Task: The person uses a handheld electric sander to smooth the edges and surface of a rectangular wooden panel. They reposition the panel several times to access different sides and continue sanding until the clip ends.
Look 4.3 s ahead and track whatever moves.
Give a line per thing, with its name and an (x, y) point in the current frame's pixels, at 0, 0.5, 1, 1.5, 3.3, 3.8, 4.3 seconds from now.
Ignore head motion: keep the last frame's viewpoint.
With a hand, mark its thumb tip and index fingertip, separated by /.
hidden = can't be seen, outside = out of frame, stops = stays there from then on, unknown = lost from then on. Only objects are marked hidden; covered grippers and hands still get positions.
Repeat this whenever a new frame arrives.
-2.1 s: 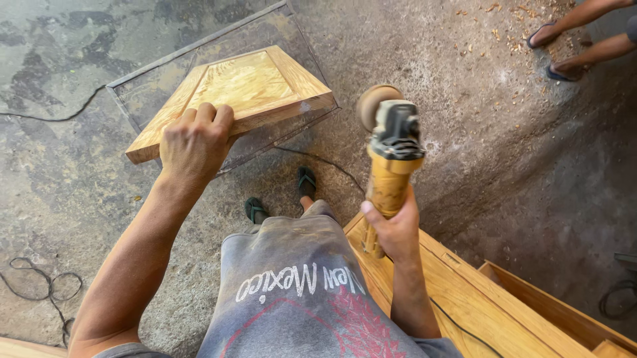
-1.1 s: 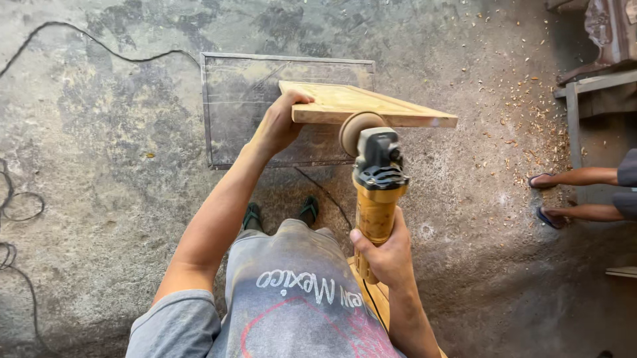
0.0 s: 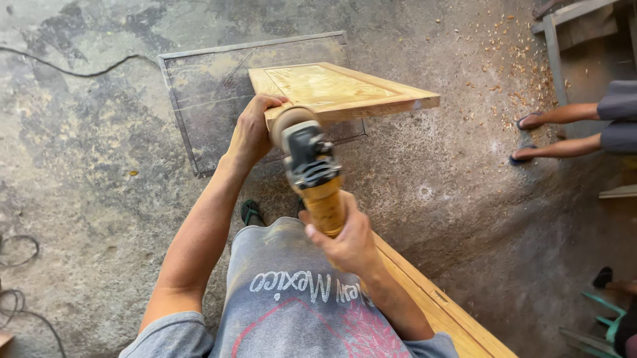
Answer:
framed wooden door panel: (330, 89) (332, 89) (341, 85) outside hidden (220, 130) (264, 107)
yellow electric sander: (317, 184) (352, 179) (457, 181) (540, 204) (496, 143) (486, 155) (490, 145)
left hand: (290, 125)/(276, 104) (281, 116)/(275, 100) (287, 101)/(280, 90) outside unknown
right hand: (307, 229)/(326, 195) (335, 222)/(355, 192) (426, 212)/(430, 192) (516, 217)/(511, 205) (488, 156)/(480, 148) (480, 165)/(471, 159) (482, 156)/(473, 152)

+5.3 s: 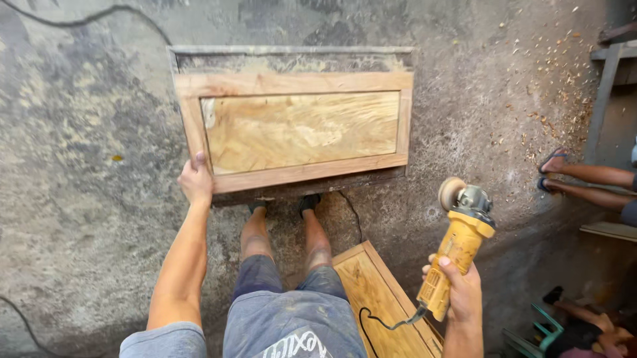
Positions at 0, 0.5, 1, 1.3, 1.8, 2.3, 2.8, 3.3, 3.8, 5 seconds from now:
framed wooden door panel: (299, 131) (308, 116) (309, 114) (334, 127) stops
yellow electric sander: (460, 244) (391, 212) (375, 208) (338, 209) (293, 210) (285, 209) (273, 211) (265, 214) (262, 211) (275, 209)
left hand: (200, 151)/(195, 164) (244, 180)/(234, 160) (249, 181)/(241, 163) (302, 206)/(289, 195) (308, 225)/(296, 213) (298, 218)/(283, 211) (286, 221)/(273, 213) (277, 223)/(265, 214) (272, 219)/(257, 209) (287, 220)/(274, 211)
right hand: (444, 260)/(443, 251) (379, 235)/(384, 222) (365, 233)/(369, 219) (331, 236)/(337, 219) (292, 234)/(297, 216) (285, 231)/(290, 211) (272, 233)/(278, 214) (264, 234)/(270, 215) (257, 230)/(264, 211) (274, 231)/(281, 214)

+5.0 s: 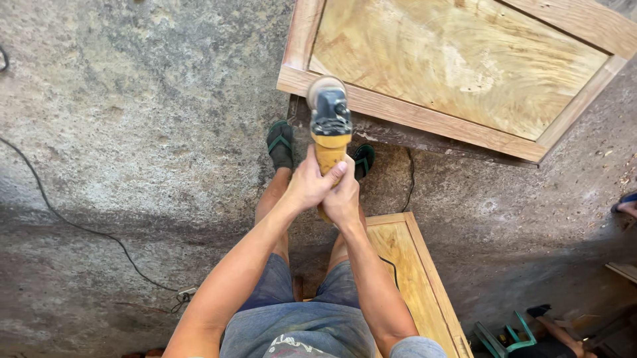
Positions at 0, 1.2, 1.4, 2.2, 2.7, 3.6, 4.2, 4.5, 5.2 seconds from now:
yellow electric sander: (330, 144) (405, 167) (434, 177) (424, 171) (433, 168) (466, 173) (442, 174) (453, 176) (443, 163)
left hand: (345, 164)/(324, 145) (420, 188)/(398, 168) (443, 196)/(415, 174) (440, 193)/(414, 170) (459, 190)/(431, 167) (475, 193)/(448, 172) (461, 194)/(434, 173) (465, 193)/(436, 173) (459, 186)/(431, 165)
right hand: (321, 171)/(335, 153) (392, 190)/(406, 177) (414, 192)/(421, 183) (417, 193)/(427, 180) (430, 191)/(439, 178) (453, 192)/(461, 182) (437, 193)/(446, 180) (443, 193)/(452, 180) (435, 186)/(444, 173)

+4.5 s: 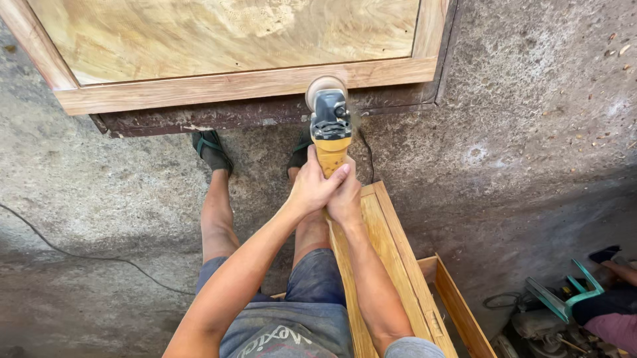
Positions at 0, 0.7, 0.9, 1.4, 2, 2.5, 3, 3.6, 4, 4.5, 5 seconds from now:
yellow electric sander: (331, 147) (316, 134) (273, 137) (263, 133) (204, 132) (181, 142) (170, 143) (178, 152) (285, 145) (306, 136) (216, 137)
left hand: (343, 166)/(319, 146) (333, 158)/(310, 138) (299, 156)/(278, 136) (274, 154)/(254, 136) (207, 151)/(196, 133) (191, 160)/(181, 143) (188, 160)/(178, 142) (201, 169)/(193, 145) (292, 167)/(273, 145) (315, 160)/(297, 140) (230, 157)/(218, 136)
right hand: (319, 171)/(333, 152) (310, 163)/(324, 145) (284, 167)/(296, 147) (265, 158)/(274, 143) (205, 158)/(218, 143) (183, 170)/(196, 151) (182, 171)/(192, 149) (198, 175)/(208, 154) (272, 171)/(284, 155) (295, 164)/(306, 149) (224, 166)/(236, 147)

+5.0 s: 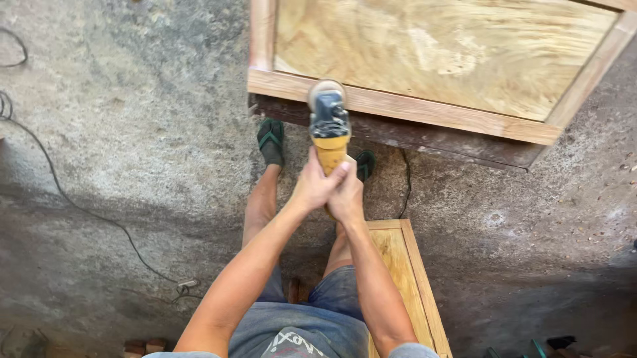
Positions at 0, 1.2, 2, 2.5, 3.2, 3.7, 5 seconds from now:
framed wooden door panel: (433, 45) (433, 45) (440, 17) (419, 32) stops
yellow electric sander: (330, 145) (475, 168) (458, 190) (399, 154) (403, 162) (411, 163) (449, 172)
left hand: (350, 166)/(327, 145) (453, 180)/(442, 145) (376, 104)/(378, 73) (418, 181)/(394, 159) (422, 188)/(398, 166) (430, 191)/(406, 169) (458, 199)/(436, 175)
right hand: (328, 173)/(340, 158) (448, 188)/(463, 177) (440, 213)/(454, 196) (391, 183)/(405, 167) (400, 188)/(410, 175) (405, 189)/(415, 177) (431, 192)/(439, 186)

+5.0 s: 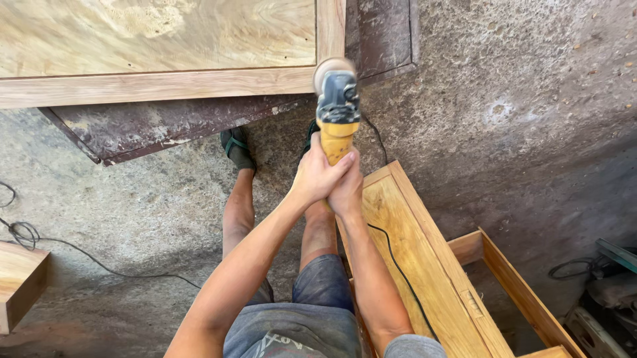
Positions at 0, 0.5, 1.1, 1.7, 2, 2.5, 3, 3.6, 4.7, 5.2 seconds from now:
yellow electric sander: (337, 129) (324, 135) (340, 135) (246, 145) (301, 145) (277, 142) (276, 151) (322, 124) (332, 99) (333, 116)
left hand: (351, 157)/(327, 138) (347, 155)/(323, 136) (350, 160)/(325, 141) (275, 164)/(258, 144) (316, 169)/(296, 148) (302, 165)/(283, 145) (299, 174)/(285, 148) (340, 149)/(319, 131) (348, 125)/(323, 107) (347, 140)/(323, 122)
right hand: (325, 160)/(340, 146) (320, 160)/(337, 143) (322, 163)/(336, 150) (264, 171)/(273, 151) (295, 174)/(310, 156) (284, 175)/(299, 151) (279, 188)/(296, 161) (314, 153)/(333, 136) (324, 131)/(335, 123) (322, 143)/(334, 134)

